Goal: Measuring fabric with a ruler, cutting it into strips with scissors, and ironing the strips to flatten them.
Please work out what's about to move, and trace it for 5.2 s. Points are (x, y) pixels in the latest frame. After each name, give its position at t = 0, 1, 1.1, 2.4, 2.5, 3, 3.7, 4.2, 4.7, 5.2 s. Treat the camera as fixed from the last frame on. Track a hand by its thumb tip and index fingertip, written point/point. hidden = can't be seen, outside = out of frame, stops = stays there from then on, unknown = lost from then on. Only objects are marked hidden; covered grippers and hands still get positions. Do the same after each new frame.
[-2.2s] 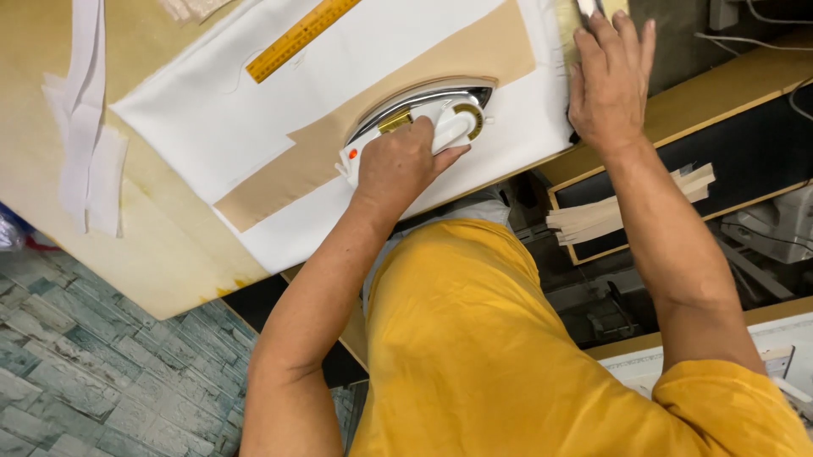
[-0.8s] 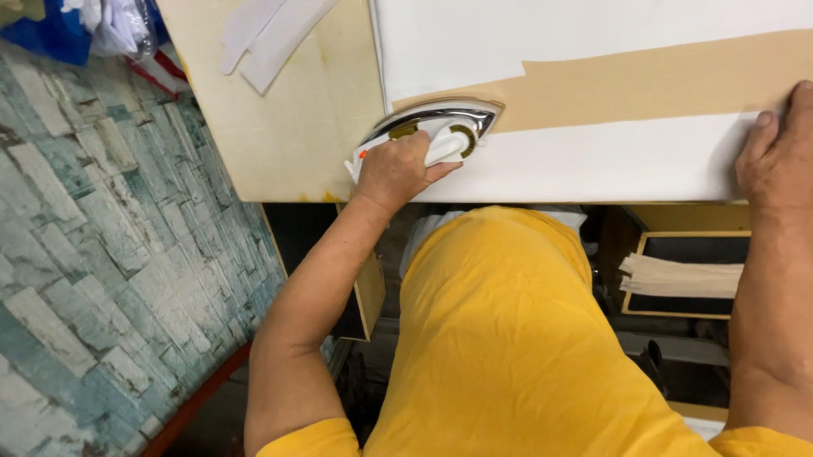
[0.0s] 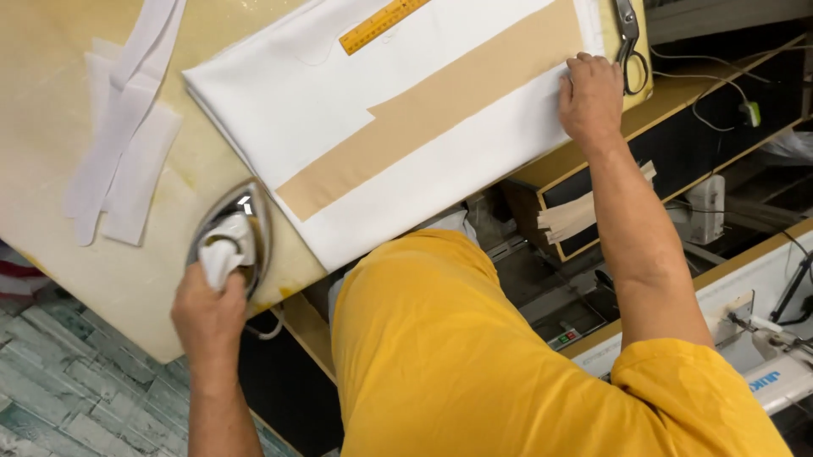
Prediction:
white and chrome clothes iron: (231, 244) (185, 305) stops
long white interfacing strip with rounded ends: (146, 32) (146, 32) (146, 32) (146, 32) (146, 32) (146, 32) (146, 32) (146, 32) (146, 32) (116, 59)
left hand: (230, 278)/(216, 281) (220, 324)/(226, 315) (220, 324)/(228, 317) (356, 170)/(337, 150) (365, 172)/(347, 154) (431, 167)/(424, 147) (514, 239)/(510, 211) (454, 370)/(433, 363) (349, 313)/(345, 297) (322, 316)/(322, 302)
right hand: (563, 77)/(568, 60) (549, 36)/(551, 25) (553, 36)/(554, 14) (586, 53)/(574, 58) (587, 48)/(575, 53) (567, 43)/(555, 27) (529, 69)/(515, 52) (525, 76)/(498, 56) (231, 93)/(210, 91) (127, 107)/(113, 97)

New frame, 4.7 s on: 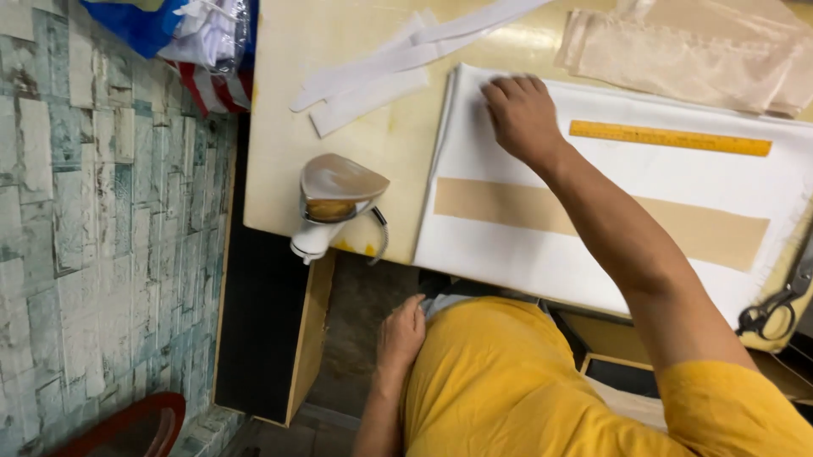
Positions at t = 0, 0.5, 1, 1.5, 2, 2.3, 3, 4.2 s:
long white interfacing strip with rounded ends: (438, 34) (437, 30) (417, 53) (456, 91) (571, 176) (592, 263) (631, 311) (634, 269)
left hand: (417, 310)/(422, 296) (389, 296)/(394, 286) (386, 280)/(394, 270) (430, 242)/(442, 236) (481, 234)/(489, 214) (558, 261)/(538, 221) (609, 286)/(607, 277) (507, 256)/(498, 261)
right hand: (498, 103)/(487, 91) (418, 61)/(414, 49) (405, 58)/(404, 55) (454, 81)/(447, 80) (564, 149)/(550, 139) (585, 233)/(568, 224) (628, 306)/(616, 283) (730, 295)/(726, 294)

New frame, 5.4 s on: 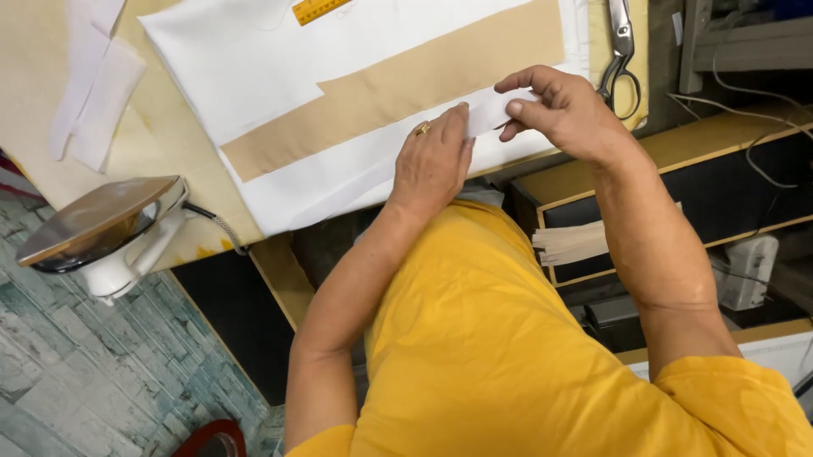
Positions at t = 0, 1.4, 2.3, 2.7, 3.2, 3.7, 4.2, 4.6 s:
long white interfacing strip with rounded ends: (413, 159) (442, 156) (487, 131) (393, 117) (399, 107) stops
left hand: (470, 142)/(464, 110) (465, 159)/(462, 135) (325, 126)/(330, 134) (264, 149)/(264, 146) (263, 148)/(272, 163) (263, 149)/(265, 164) (263, 149)/(256, 157) (261, 148)/(257, 158)
right hand: (509, 108)/(497, 92) (503, 127)/(486, 128) (485, 135)/(481, 138) (522, 72)/(522, 80) (522, 52)/(533, 51) (527, 46)/(539, 48) stops

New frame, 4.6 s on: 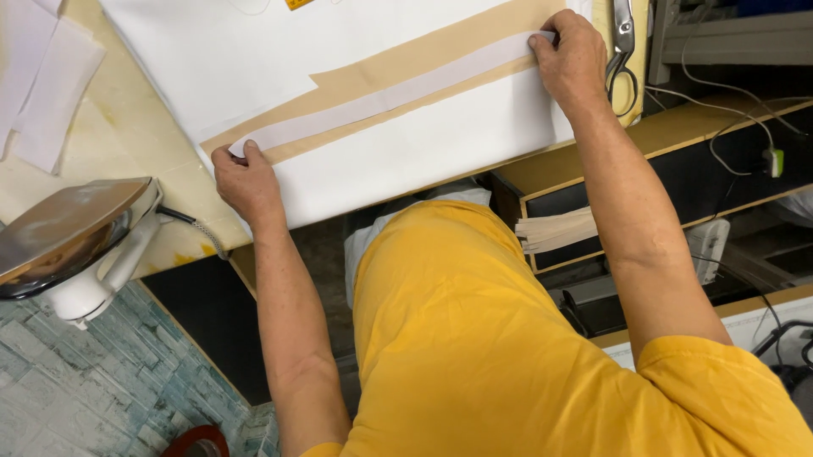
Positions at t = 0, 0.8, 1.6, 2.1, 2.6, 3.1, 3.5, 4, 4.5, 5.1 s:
left hand: (245, 144)/(240, 154) (244, 147)/(241, 150) (301, 152)/(263, 135) (300, 153)/(259, 137) (297, 154)/(259, 138) (298, 154)/(261, 137) (299, 153)/(261, 137) (298, 153)/(261, 135) (304, 149)/(263, 133) (270, 182)/(228, 164)
right hand: (536, 37)/(545, 39) (538, 34)/(548, 31) (538, 32)/(549, 29) (549, 30)/(548, 29) (551, 32)/(548, 31) (535, 73)/(545, 46) (525, 74)/(542, 42) (540, 60)/(553, 37) (345, 147)/(326, 125) (311, 146)/(295, 123)

